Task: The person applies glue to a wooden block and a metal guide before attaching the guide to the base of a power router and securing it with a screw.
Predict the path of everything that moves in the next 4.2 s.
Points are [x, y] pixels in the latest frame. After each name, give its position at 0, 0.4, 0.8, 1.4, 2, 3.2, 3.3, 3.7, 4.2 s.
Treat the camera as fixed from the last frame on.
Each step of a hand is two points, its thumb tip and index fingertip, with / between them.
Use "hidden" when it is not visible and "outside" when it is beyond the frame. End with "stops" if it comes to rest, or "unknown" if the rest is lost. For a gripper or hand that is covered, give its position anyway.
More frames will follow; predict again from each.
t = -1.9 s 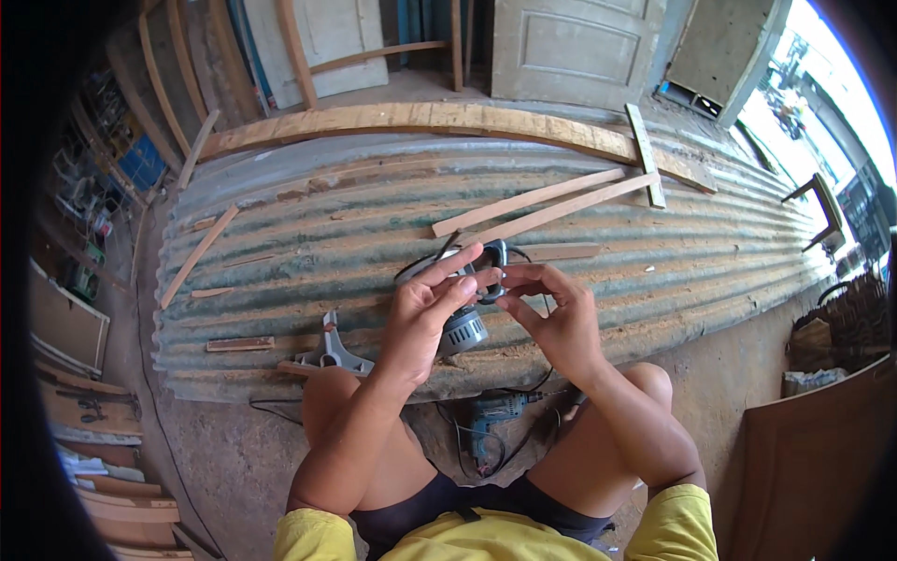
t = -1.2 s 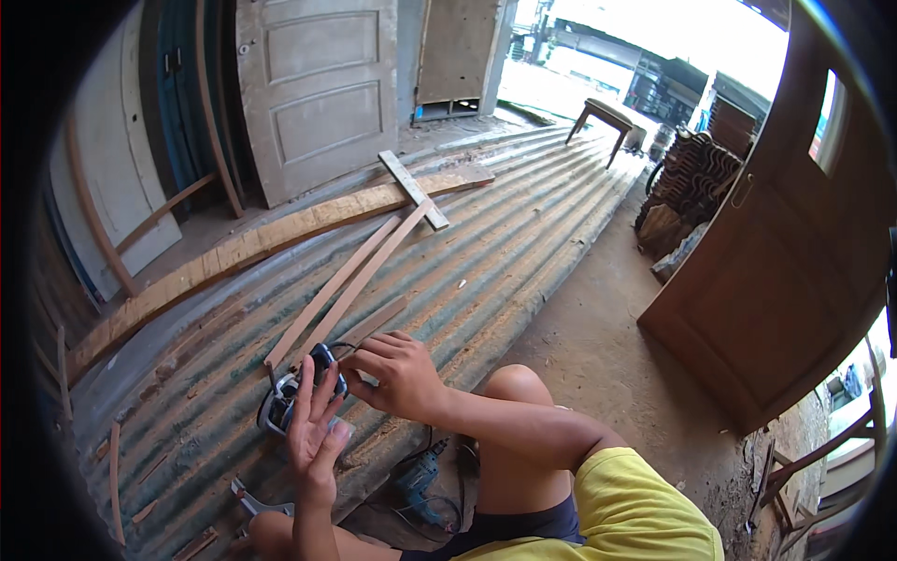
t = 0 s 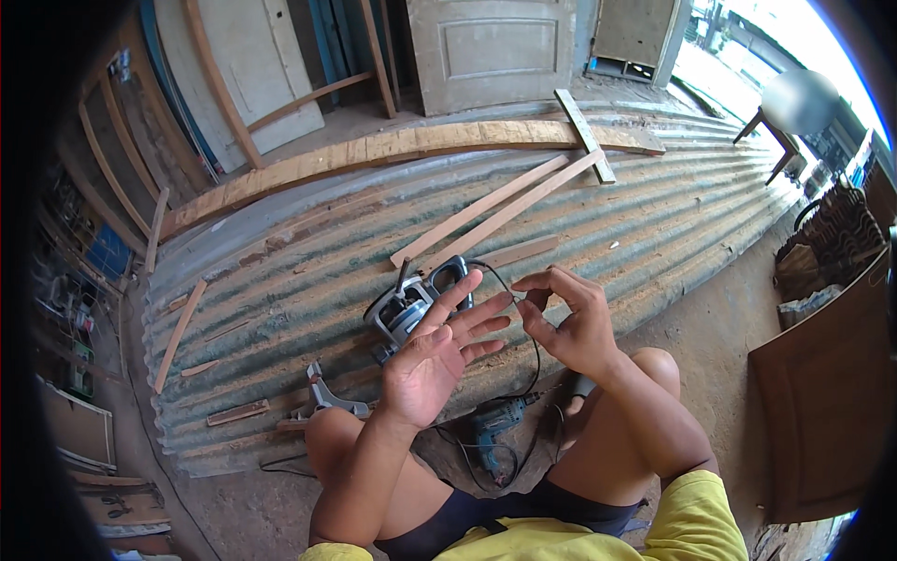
left hand: [440, 331]/[480, 275] [451, 338]/[483, 280] [469, 334]/[499, 285] [479, 338]/[504, 292] [460, 334]/[492, 286] [507, 375]/[517, 308] [504, 375]/[510, 306] [458, 343]/[486, 279] [480, 330]/[497, 296]
right hand: [527, 307]/[522, 291] [525, 309]/[524, 300] [542, 308]/[539, 301] [545, 309]/[542, 297] [531, 309]/[524, 294] [524, 298]/[523, 298] [521, 300]/[521, 300] [527, 295]/[526, 307] [524, 298]/[527, 308]

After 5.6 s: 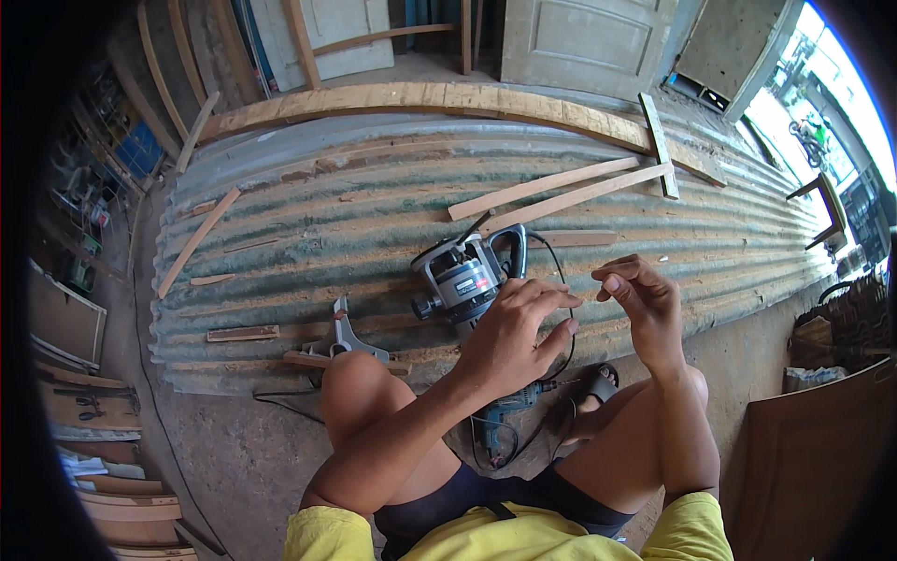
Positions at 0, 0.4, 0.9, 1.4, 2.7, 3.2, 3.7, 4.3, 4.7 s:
right hand: [602, 283]/[601, 281] [613, 275]/[624, 283] [612, 283]/[632, 283] [617, 278]/[630, 286] [600, 287]/[609, 282] [613, 286]/[626, 282] [617, 281]/[625, 281] [610, 283]/[615, 287] [595, 286]/[592, 278]

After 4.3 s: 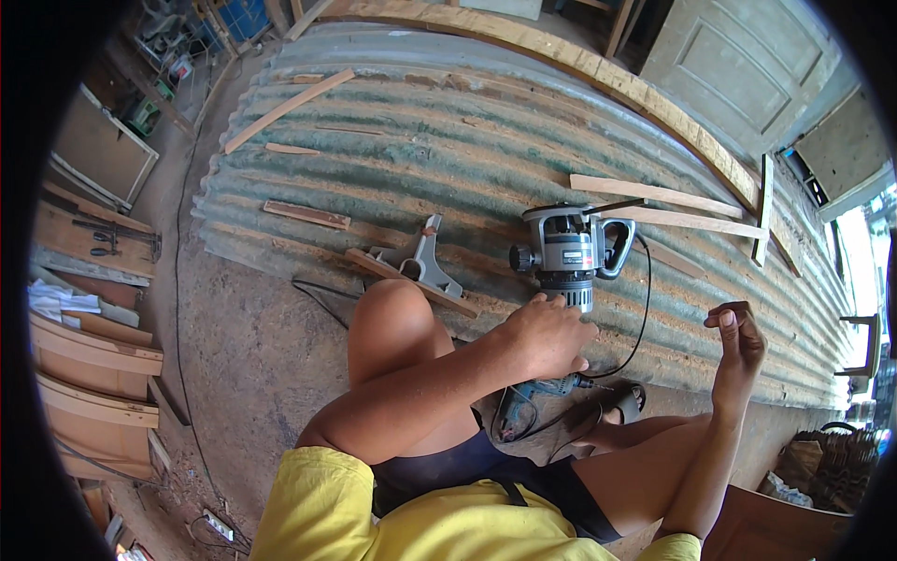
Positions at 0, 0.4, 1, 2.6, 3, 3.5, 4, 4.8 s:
metal router guide with wooden fence: [423, 266] [423, 266] [423, 266] [423, 266] [423, 266] [428, 254] [606, 207] [570, 250]
left hand: [577, 362]/[577, 332] [594, 356]/[603, 320] [609, 349]/[618, 314] [505, 331]/[502, 301] [429, 197]/[424, 194] [358, 173]/[363, 163] [404, 176]/[417, 172] [533, 167]/[553, 212]
right hand: [713, 317]/[716, 323] [700, 314]/[702, 305] [713, 315]/[718, 297] [597, 302]/[602, 288] [474, 324]/[490, 295] [439, 289]/[459, 260] [610, 265]/[658, 224] [640, 321]/[687, 274]

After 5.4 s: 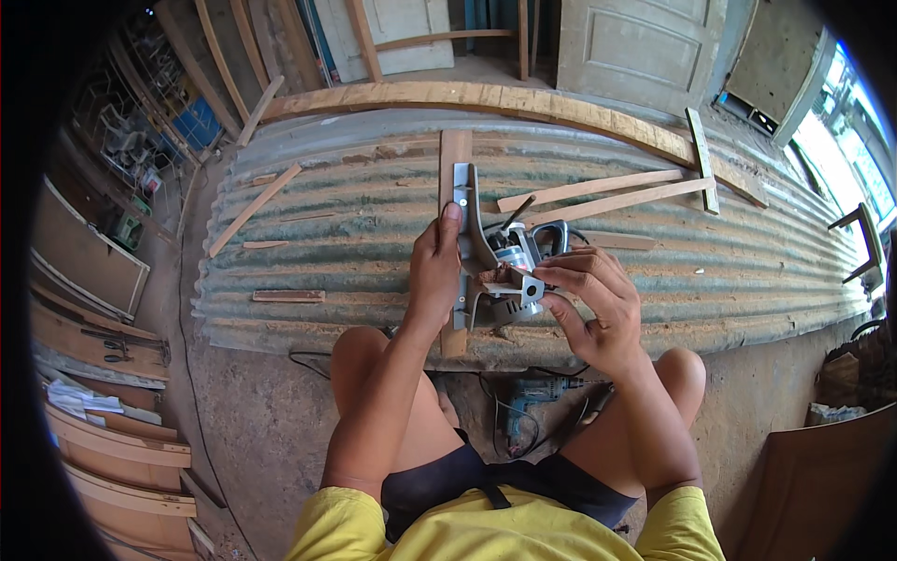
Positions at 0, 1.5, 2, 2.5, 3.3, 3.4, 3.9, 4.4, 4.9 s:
grey power router with black base: [516, 258] [516, 258] [516, 258] [516, 258] [516, 258] [516, 258] [499, 271] [520, 328] [535, 396]
metal router guide with wooden fence: [474, 252] [392, 264] [430, 325] [403, 245] [577, 166] [589, 154] [604, 161] [796, 323] [778, 391]
left hand: [449, 205]/[467, 238] [348, 265]/[397, 232] [420, 293]/[402, 295] [371, 233]/[378, 218] [453, 200]/[446, 219] [457, 215]/[450, 236] [461, 232]/[472, 242] [479, 288]/[448, 262] [518, 412]/[455, 358]
right hand: [536, 301]/[543, 269] [514, 331]/[512, 324] [546, 336]/[564, 303] [524, 325]/[530, 291] [546, 257]/[553, 246] [554, 239]/[558, 228] [540, 195]/[538, 202] [773, 305]/[740, 317] [735, 374]/[711, 382]

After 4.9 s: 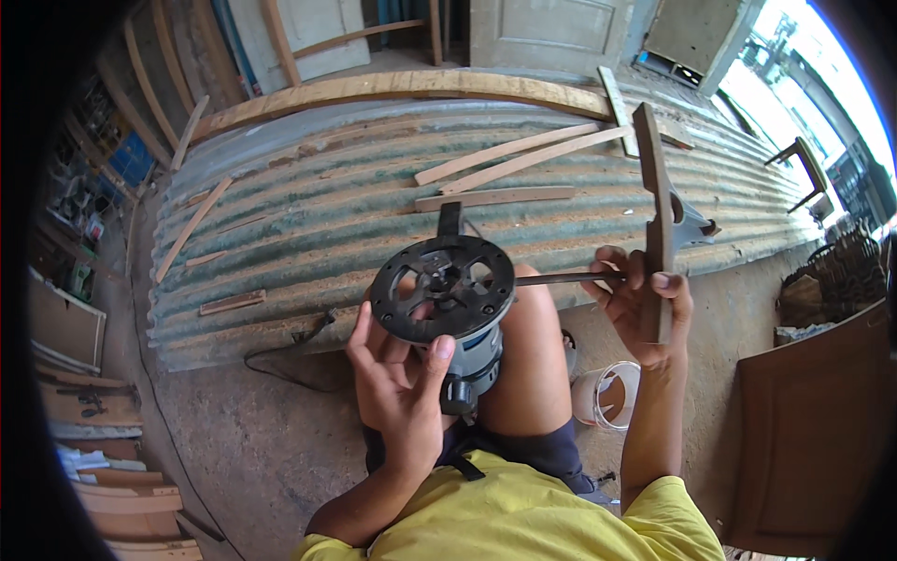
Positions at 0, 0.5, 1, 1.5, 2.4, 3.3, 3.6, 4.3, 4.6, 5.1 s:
grey power router with black base: [451, 320] [486, 317] stops
metal router guide with wooden fence: [670, 222] [670, 208] [681, 197] [655, 210] [615, 226] [601, 229] [587, 224] [613, 225] [629, 181] [629, 200]
left hand: [442, 342]/[377, 304] [368, 326]/[349, 299] [636, 223]/[693, 216] [604, 208]/[638, 160] [561, 228]/[576, 201] [553, 247]/[574, 210] [549, 241]/[559, 211] [557, 229]/[572, 197] [586, 201]/[593, 151] [574, 217]/[583, 180]
right hand: [663, 273]/[641, 287] [640, 289]/[618, 264] [629, 293]/[618, 250] [693, 278]/[675, 277] [660, 276]/[641, 266] [654, 269]/[648, 266] [671, 271]/[649, 267] [669, 258]/[660, 257] [671, 253]/[662, 260] [674, 264]/[666, 271]

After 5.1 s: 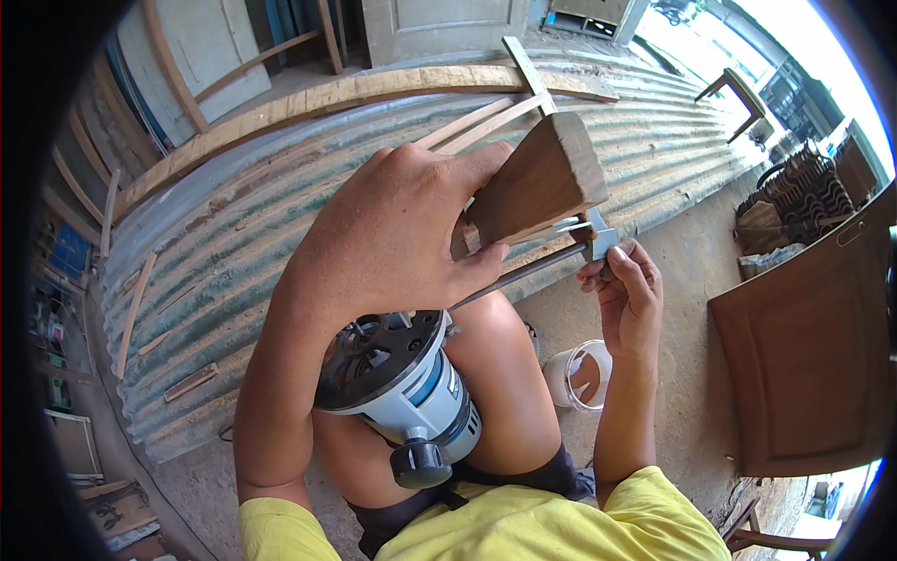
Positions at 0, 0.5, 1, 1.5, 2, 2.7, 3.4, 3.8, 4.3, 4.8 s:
metal router guide with wooden fence: [547, 203] [517, 243] [541, 262] [538, 258] [535, 262] [523, 269] [525, 270] [518, 275] [469, 298] [470, 292]
left hand: [483, 240]/[486, 192] [456, 281]/[489, 217] [464, 280]/[498, 240] [455, 288]/[491, 246] [450, 285]/[490, 228] [462, 282]/[494, 255] [472, 289]/[499, 253] [480, 332]/[493, 248] [422, 274]/[466, 248] [333, 180]/[382, 212]
right hand: [617, 250]/[609, 260] [613, 242]/[609, 245] [592, 238]/[577, 225] [591, 239]/[572, 220] [593, 242]/[573, 221] [588, 249]/[566, 234] [585, 232]/[563, 220] [582, 236]/[563, 218] [553, 263]/[536, 237] [549, 261]/[535, 241]

